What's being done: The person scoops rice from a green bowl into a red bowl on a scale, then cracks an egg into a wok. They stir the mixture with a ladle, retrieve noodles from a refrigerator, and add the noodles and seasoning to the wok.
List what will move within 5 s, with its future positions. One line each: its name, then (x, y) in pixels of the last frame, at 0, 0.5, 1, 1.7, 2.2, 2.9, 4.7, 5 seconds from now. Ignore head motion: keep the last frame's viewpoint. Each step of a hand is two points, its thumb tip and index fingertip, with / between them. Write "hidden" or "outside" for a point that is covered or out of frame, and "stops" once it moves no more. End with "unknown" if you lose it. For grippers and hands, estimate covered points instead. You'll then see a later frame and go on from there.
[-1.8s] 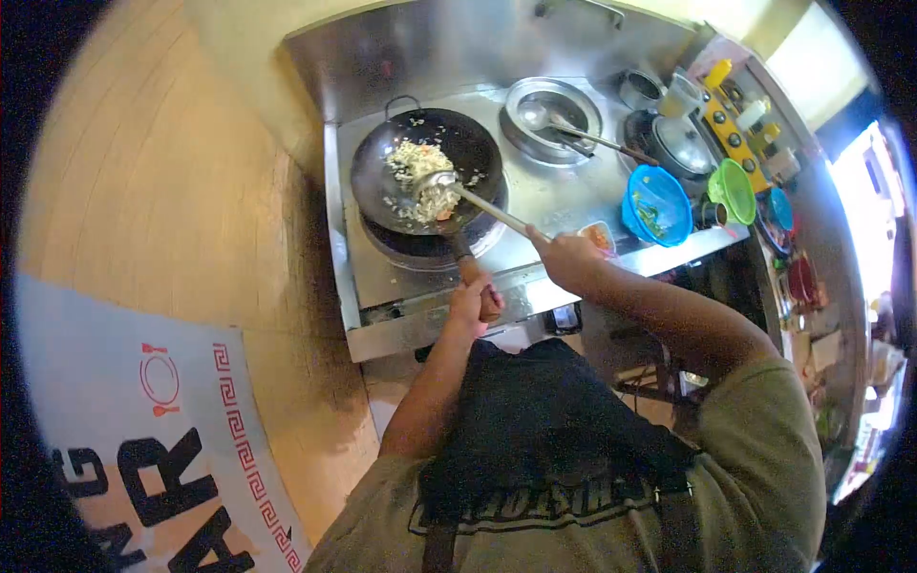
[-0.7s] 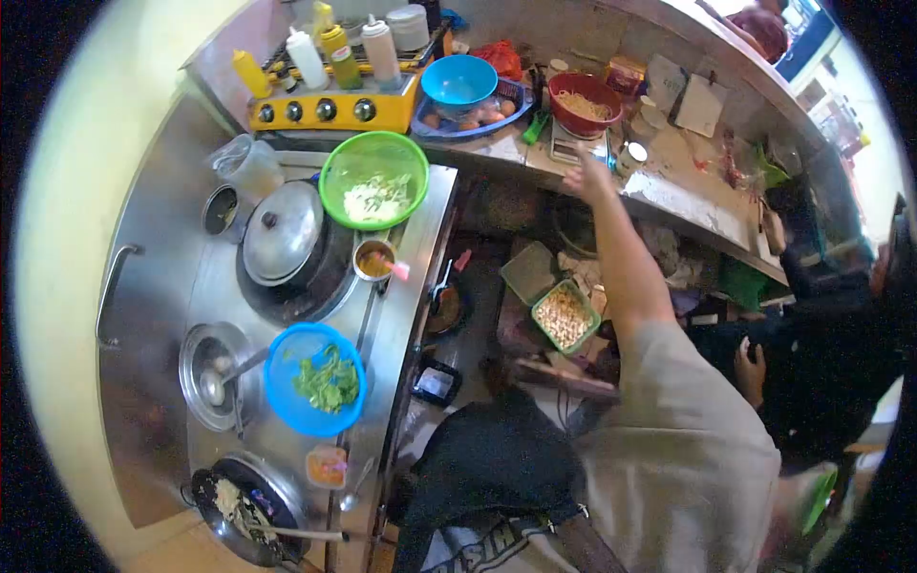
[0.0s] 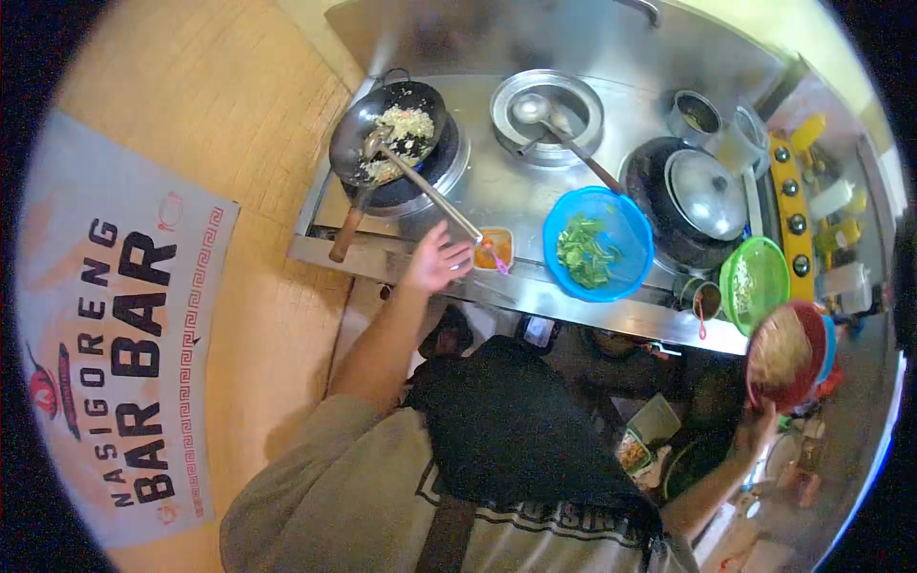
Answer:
long all-steel ladle: (420, 182) (327, 177) (320, 169) (329, 176) (284, 156) (301, 181) hidden hidden
red plastic bowl: (787, 355) (436, 101) (419, 113) (445, 143) (431, 101) (398, 76) (791, 460) (791, 460)
portion of pale noodles: (781, 351) (443, 104) (428, 121) (459, 152) (457, 99) (400, 146) stops
left hand: (442, 224)/(452, 234) (326, 213)/(325, 219) (290, 218)/(296, 227) (289, 204)/(294, 201) (250, 194)/(260, 197) (265, 228)/(283, 221) (830, 490)/(841, 483) unknown
right hand: (764, 398)/(763, 388) (450, 123)/(458, 107) (414, 141)/(421, 126) (432, 172)/(444, 156) (421, 113)/(433, 73) (386, 107)/(373, 73) (780, 509)/(781, 522) unknown

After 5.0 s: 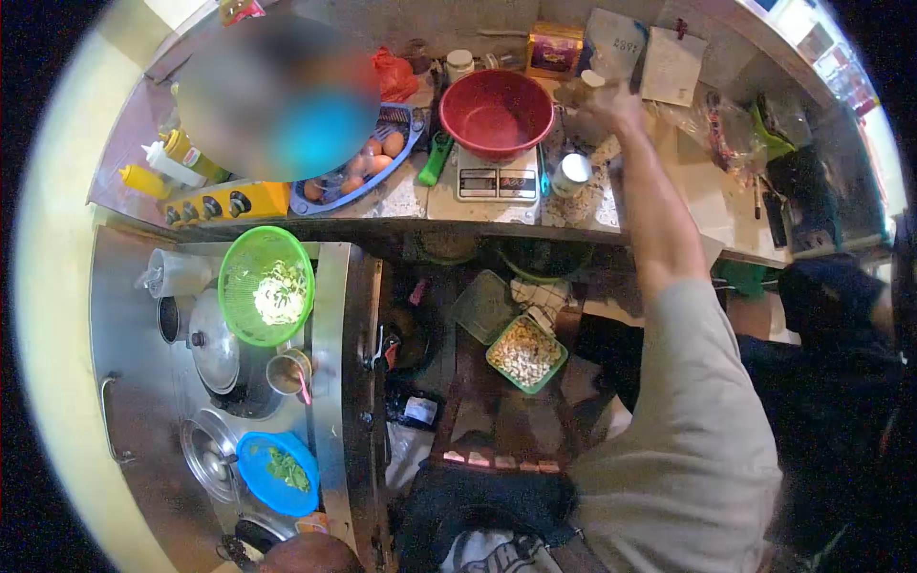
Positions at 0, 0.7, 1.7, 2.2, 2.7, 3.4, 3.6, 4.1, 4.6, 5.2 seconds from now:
clear seasoning jar: (559, 174) (446, 362) (379, 439) (351, 501) outside outside outside outside outside outside
round whitish jar lid: hidden (443, 364) (571, 168) hidden hidden hidden hidden hidden hidden hidden
teal plastic spoon: (543, 173) (543, 173) (543, 173) (454, 280) (336, 426) outside outside outside outside outside

